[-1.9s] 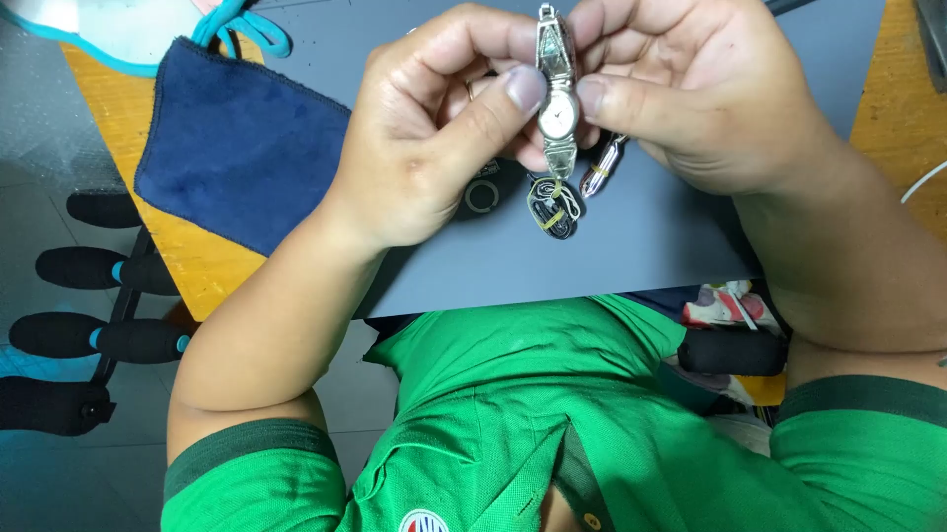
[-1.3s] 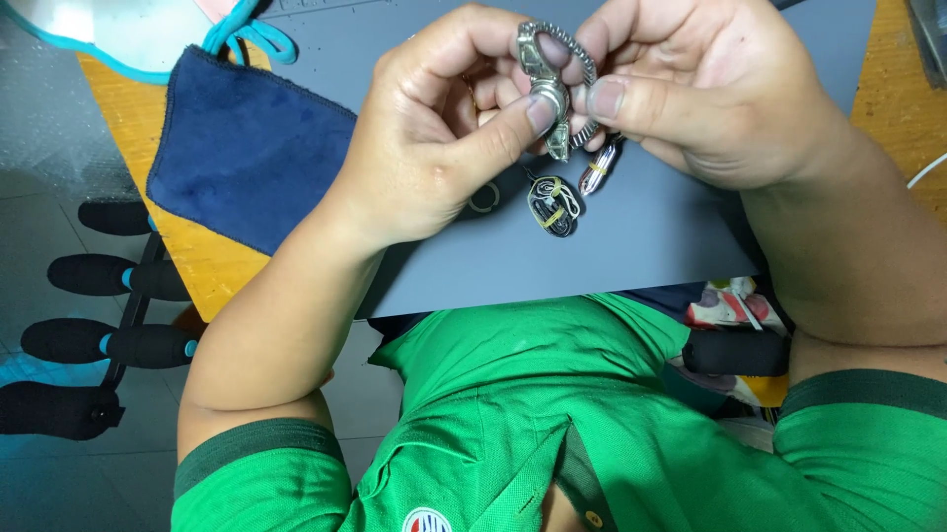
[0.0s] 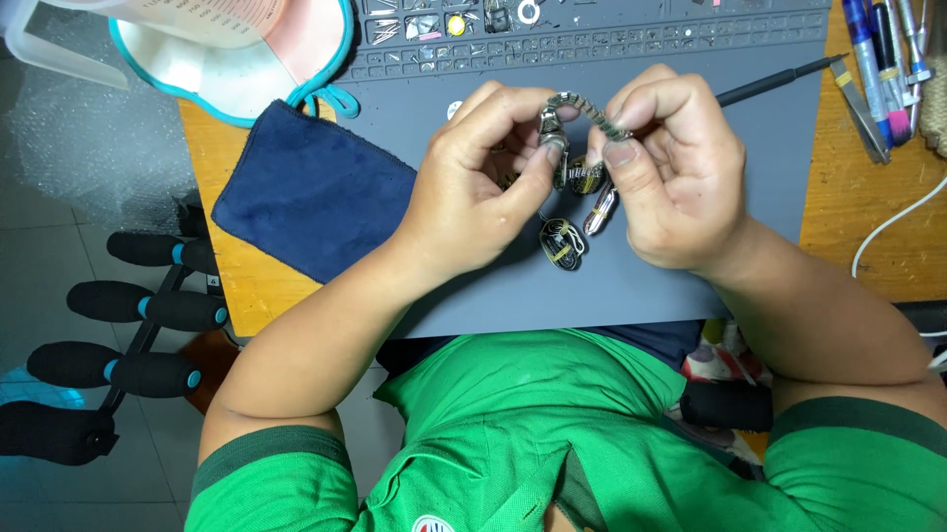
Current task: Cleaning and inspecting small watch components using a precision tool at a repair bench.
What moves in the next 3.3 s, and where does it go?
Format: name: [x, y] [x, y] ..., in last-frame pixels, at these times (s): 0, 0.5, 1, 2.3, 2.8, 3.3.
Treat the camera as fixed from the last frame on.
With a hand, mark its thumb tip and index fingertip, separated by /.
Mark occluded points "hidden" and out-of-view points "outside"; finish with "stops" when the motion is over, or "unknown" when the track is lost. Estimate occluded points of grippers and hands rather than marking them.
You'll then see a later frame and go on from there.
silver wristwatch with purple-lined band: [558, 140] [542, 129] [533, 122] [557, 133] [566, 132] [573, 136]
left hand: [551, 147]/[572, 112] [534, 137]/[550, 105] [529, 125]/[530, 88] [556, 140]/[563, 112] [557, 133]/[561, 111] [565, 153]/[561, 116]
right hand: [612, 138]/[626, 127] [580, 146]/[591, 141] [546, 183]/[550, 123] [615, 113]/[642, 92] [596, 115]/[631, 80] [605, 108]/[624, 98]

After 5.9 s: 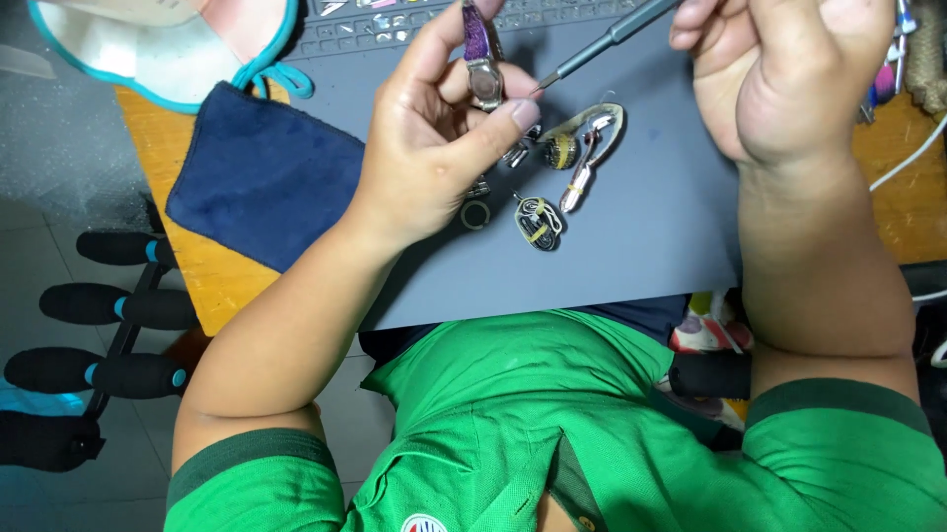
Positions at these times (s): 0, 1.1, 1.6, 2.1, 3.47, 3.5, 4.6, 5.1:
silver wristwatch with purple-lined band: [484, 80] [486, 101] [477, 65] [497, 65] [511, 75] [511, 75] [507, 88] [545, 95]
dark gray precision screwdriver: [644, 18] [627, 117] [637, 100] [586, 95] [566, 85] [567, 85] [564, 105] [626, 97]
oval metal watch case back: [485, 83] [485, 104] [475, 70] [496, 65] [510, 71] [510, 71] [505, 88] [547, 95]
left hand: [529, 113]/[492, 2] [516, 107]/[516, 27] [490, 85]/[492, 8] [500, 100]/outside [509, 105]/[516, 16] [510, 105]/[515, 15] [506, 101]/[505, 3] [528, 130]/[527, 24]
right hand: outside [599, 125]/[576, 98] [610, 97]/[594, 65] [603, 104]/[576, 66] [617, 101]/[581, 87] [619, 102]/[582, 87] [593, 117]/[562, 94] [545, 125]/[576, 85]

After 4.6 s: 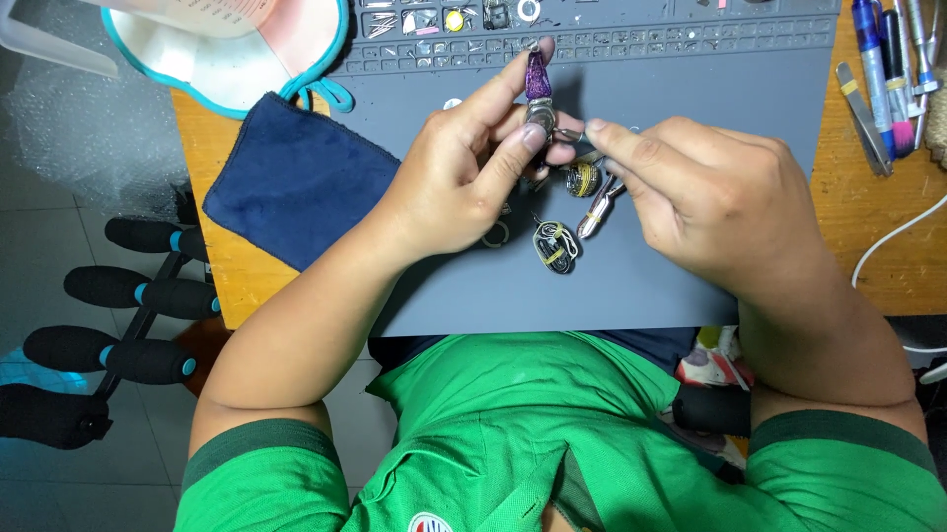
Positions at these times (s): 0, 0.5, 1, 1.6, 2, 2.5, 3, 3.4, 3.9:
silver wristwatch with purple-lined band: [540, 118] [576, 126] [572, 118] [534, 86] [535, 96] [536, 98] [551, 120] [555, 127] [563, 142]
dark gray precision screwdriver: [595, 140] [649, 136] [631, 124] [675, 68] [650, 91] [695, 127] [741, 150] [712, 181] [723, 190]
oval metal watch case back: [540, 120] [577, 128] hidden hidden hidden [632, 80] stops
small watch movement with white dial: hidden hidden hidden [534, 86] [535, 96] [536, 98] [551, 121] [555, 128] [563, 144]
left hand: [539, 130]/[545, 41] [556, 158]/[564, 61] [556, 180]/[549, 76] [531, 124]/[512, 30] [527, 124]/[529, 36] [528, 127]/[523, 40] [550, 145]/[542, 52] [554, 149]/[552, 56] [553, 166]/[568, 75]
right hand: [619, 150]/[591, 128] [573, 154]/[606, 120] [568, 140]/[600, 122] [633, 68]/[645, 57] [621, 84]/[621, 65] [712, 73]/[693, 46] [642, 138]/[627, 106] [621, 160]/[610, 127] [614, 168]/[605, 142]

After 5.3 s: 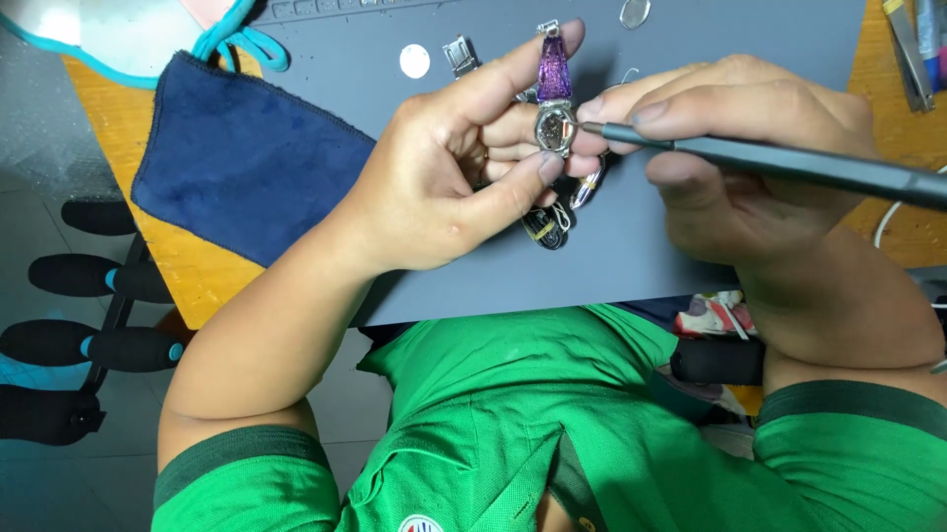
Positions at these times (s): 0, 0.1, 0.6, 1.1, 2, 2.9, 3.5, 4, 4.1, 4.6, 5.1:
silver wristwatch with purple-lined band: [555, 127] [555, 125] [554, 120] [551, 113] [549, 107] [547, 106] [543, 96] [542, 103] stops
dark gray precision screwdriver: [777, 161] [775, 170] [762, 135] [764, 122] [753, 98] [744, 87] [738, 170] [740, 174] [740, 169] [732, 91] [730, 85]
small watch movement with white dial: [555, 129] [555, 126] [554, 120] [551, 115] [549, 107] [547, 107] stops
left hand: [555, 165]/[560, 31] [557, 165]/[558, 28] [556, 157]/[558, 23] [553, 151]/[549, 21] [544, 147]/[529, 23] [545, 143]/[536, 16] [547, 136]/[538, 23] [546, 140]/[531, 26] [542, 130]/[532, 25] [538, 127]/[545, 37] [526, 89]/[566, 38]
right hand: [667, 169]/[649, 115] [652, 174]/[646, 117] [660, 130]/[652, 103] [657, 120]/[648, 98] [667, 101]/[648, 79] [684, 93]/[651, 76] [646, 153]/[642, 111] [638, 159]/[639, 115] [641, 152]/[638, 114] [661, 105]/[635, 82] [646, 103]/[617, 81]

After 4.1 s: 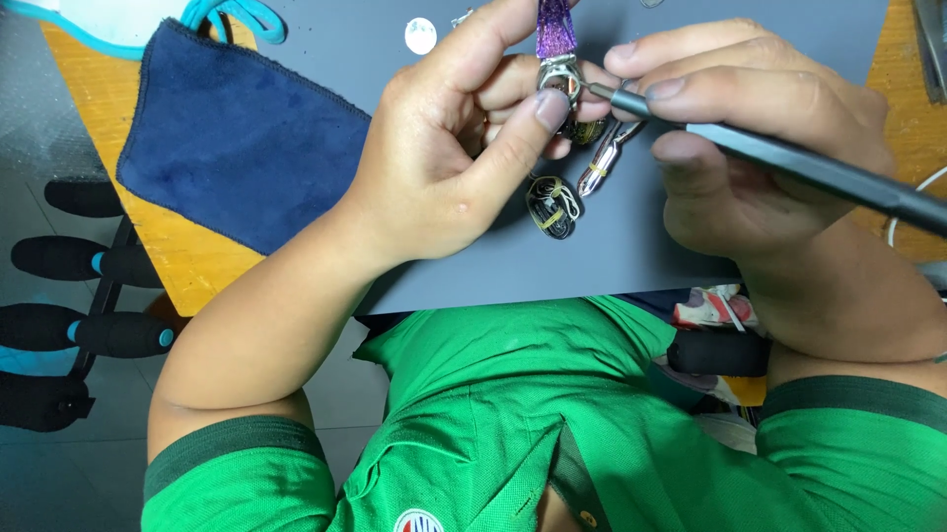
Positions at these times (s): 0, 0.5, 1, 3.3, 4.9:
silver wristwatch with purple-lined band: [559, 83] [558, 83] [556, 87] [540, 36] [581, 21]
dark gray precision screwdriver: [777, 160] [771, 75] [768, 68] [723, 38] hidden
left hand: [558, 114]/outside [555, 111]/[566, 12] [544, 69]/[586, 14] [536, 60]/[549, 4] outside/[596, 4]
right hand: [670, 140]/[665, 98] [694, 88]/[662, 64] [676, 86]/[641, 62] [658, 17]/[672, 16] unknown

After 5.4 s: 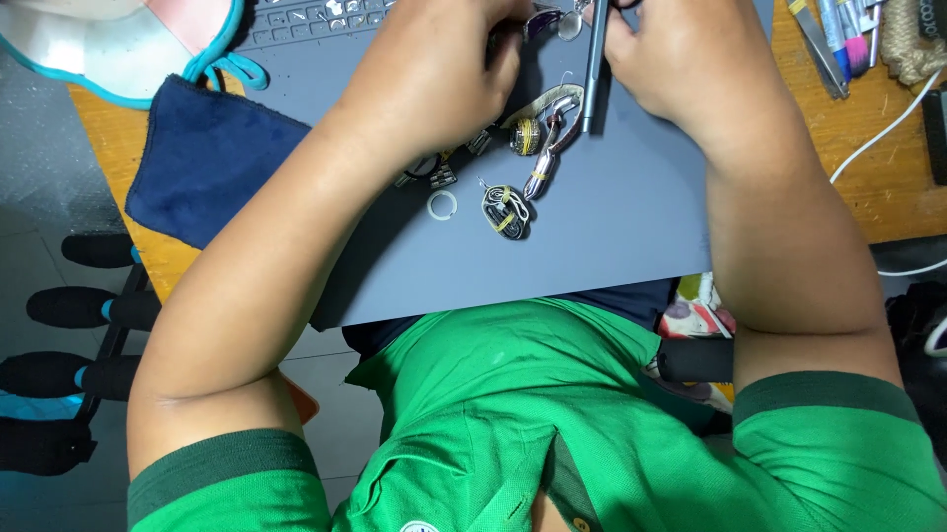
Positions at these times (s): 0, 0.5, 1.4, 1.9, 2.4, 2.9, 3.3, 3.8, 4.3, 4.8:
silver wristwatch with purple-lined band: [545, 24] [496, 27] stops
dark gray precision screwdriver: hidden [586, 85] [554, 103] [562, 106] [556, 120] [563, 115] [611, 155] [571, 154] [556, 158] [552, 165]
small watch movement with white dial: hidden [556, 11] [491, 93] [491, 95] [508, 98] [515, 95] [483, 53] [475, 38] stops
left hand: [508, 43]/[528, 32] [509, 66]/outside [499, 97]/[498, 79] [513, 112]/[480, 82] [502, 111]/[516, 101] [493, 108]/[535, 94] [468, 82]/[505, 39] [457, 69]/[497, 23] [458, 60]/[486, 21] [467, 61]/[489, 26]

